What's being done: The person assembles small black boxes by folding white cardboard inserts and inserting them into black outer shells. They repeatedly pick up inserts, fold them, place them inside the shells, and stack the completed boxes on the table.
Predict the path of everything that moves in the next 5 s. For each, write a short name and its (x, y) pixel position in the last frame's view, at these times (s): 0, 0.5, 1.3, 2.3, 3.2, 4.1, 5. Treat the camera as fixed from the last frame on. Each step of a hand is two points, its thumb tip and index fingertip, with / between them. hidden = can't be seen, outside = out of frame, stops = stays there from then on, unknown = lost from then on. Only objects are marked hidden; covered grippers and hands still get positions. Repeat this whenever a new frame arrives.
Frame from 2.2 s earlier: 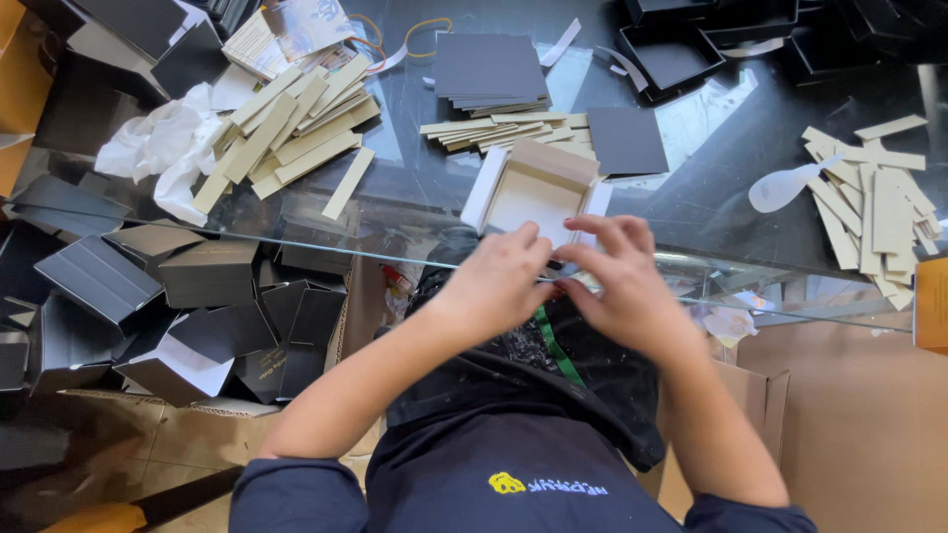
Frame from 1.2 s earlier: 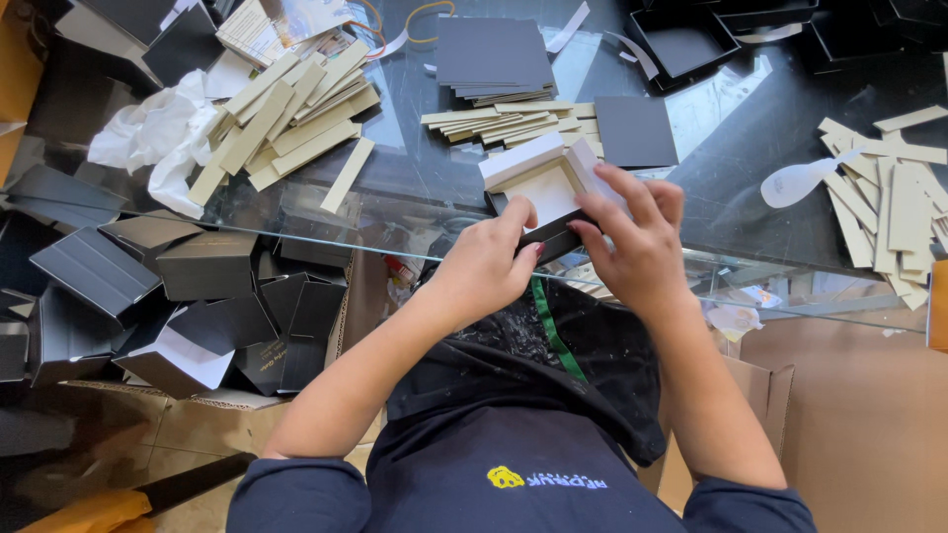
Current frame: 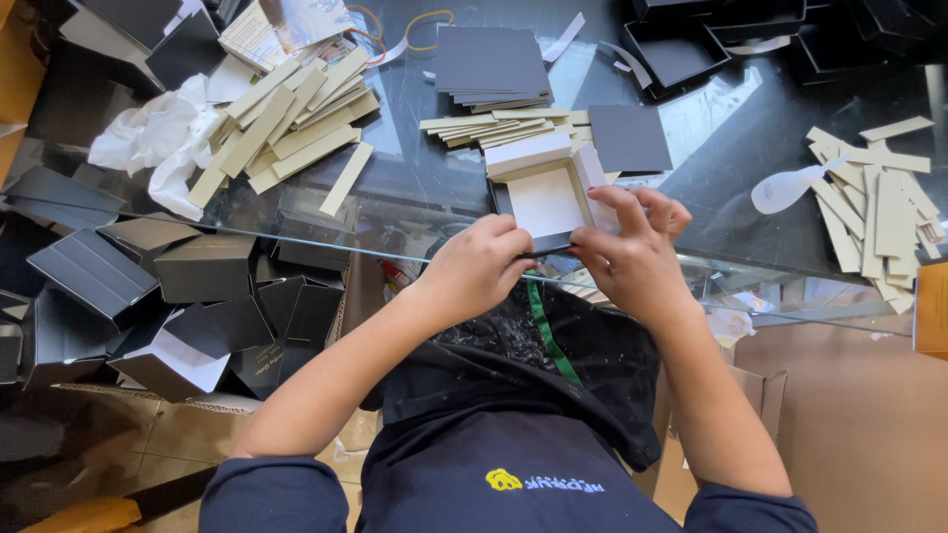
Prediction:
small black box with white lining: (548, 197) (547, 196) (549, 223) (554, 224) (562, 246) (561, 231) (559, 216)
left hand: (527, 264)/(524, 254) (517, 264)/(529, 230) (529, 296)/(521, 273) (526, 259)/(521, 242) (557, 295)/(547, 272) (547, 262)/(552, 238) (547, 268)/(546, 242)
right hand: (573, 239)/(579, 238) (539, 250)/(537, 253) (589, 253)/(588, 248) (568, 267)/(575, 254) (603, 298)/(582, 266) (590, 247)/(594, 228) (578, 257)/(581, 241)

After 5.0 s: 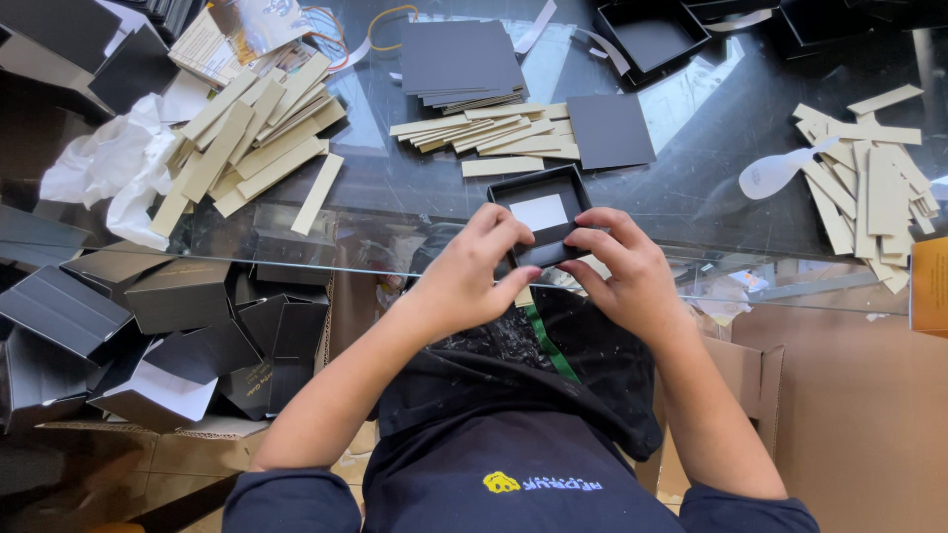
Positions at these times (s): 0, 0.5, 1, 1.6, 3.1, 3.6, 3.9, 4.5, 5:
small black box with white lining: (541, 216) (538, 215) (535, 213) (549, 209) (566, 203) (580, 241) stops
translucent glue bottle: (772, 173) (772, 173) (772, 173) (772, 173) (772, 173) (772, 173) (760, 175) (613, 235) (636, 230)
cream cardboard strip: (523, 292) (523, 292) (523, 292) (499, 249) (485, 177) stops
left hand: (531, 272)/(529, 245) (526, 245)/(510, 252) (525, 243)/(508, 250) (515, 282)/(502, 204) (544, 253)/(546, 236) (579, 308)/(543, 266) (578, 311)/(542, 269) (573, 312)/(544, 281) (574, 311)/(544, 279)
right hand: (563, 257)/(565, 240) (527, 266)/(561, 243) (544, 262)/(558, 240) (572, 251)/(572, 234) (571, 253)/(574, 244) (759, 192)/(838, 171) (747, 183)/(753, 177) (630, 247)/(617, 228) (663, 243)/(650, 225)

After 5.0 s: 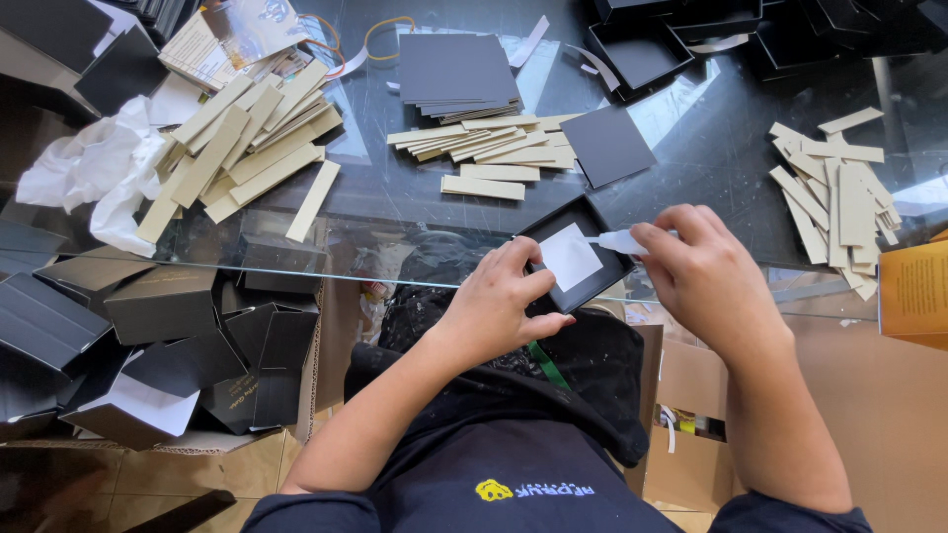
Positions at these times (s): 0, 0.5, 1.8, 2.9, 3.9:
translucent glue bottle: (628, 241) (616, 271) (768, 200) stops
black square card: (609, 145) (609, 145) (606, 136) (588, 242) (576, 247)
right hand: (652, 254)/(640, 237) (632, 283)/(623, 263) (593, 167)/(654, 133) (633, 242)/(637, 218) (621, 242)/(623, 220)

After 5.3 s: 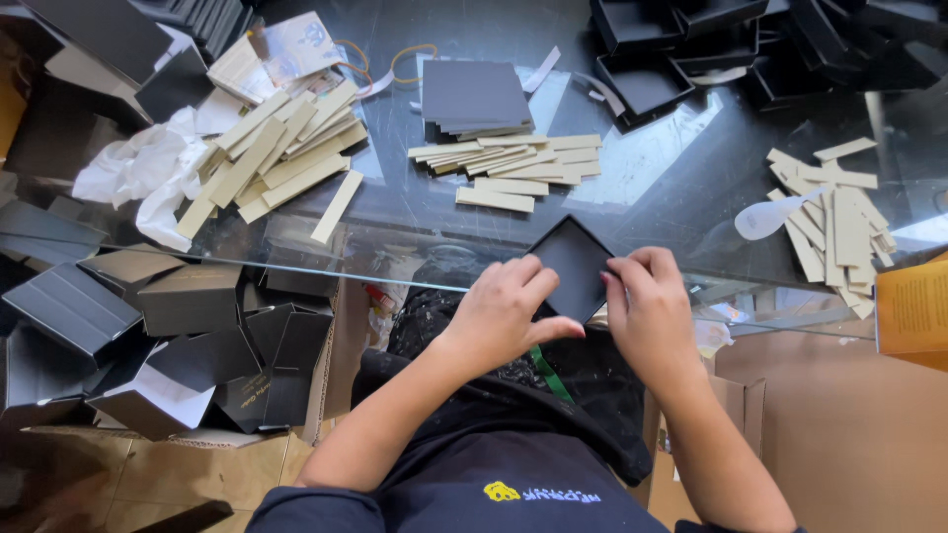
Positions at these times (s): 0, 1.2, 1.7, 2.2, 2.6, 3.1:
black square card: (572, 272) (558, 288) (552, 281) (557, 274) (557, 274) (558, 283)
left hand: (579, 327)/(547, 292) (523, 268)/(528, 256) (525, 258)/(531, 251) (520, 256)/(520, 242) (521, 262)/(517, 255) (532, 282)/(538, 244)
right hand: (609, 273)/(610, 265) (592, 283)/(590, 256) (583, 279)/(571, 249) (589, 270)/(586, 245) (588, 272)/(587, 244) (567, 286)/(563, 254)

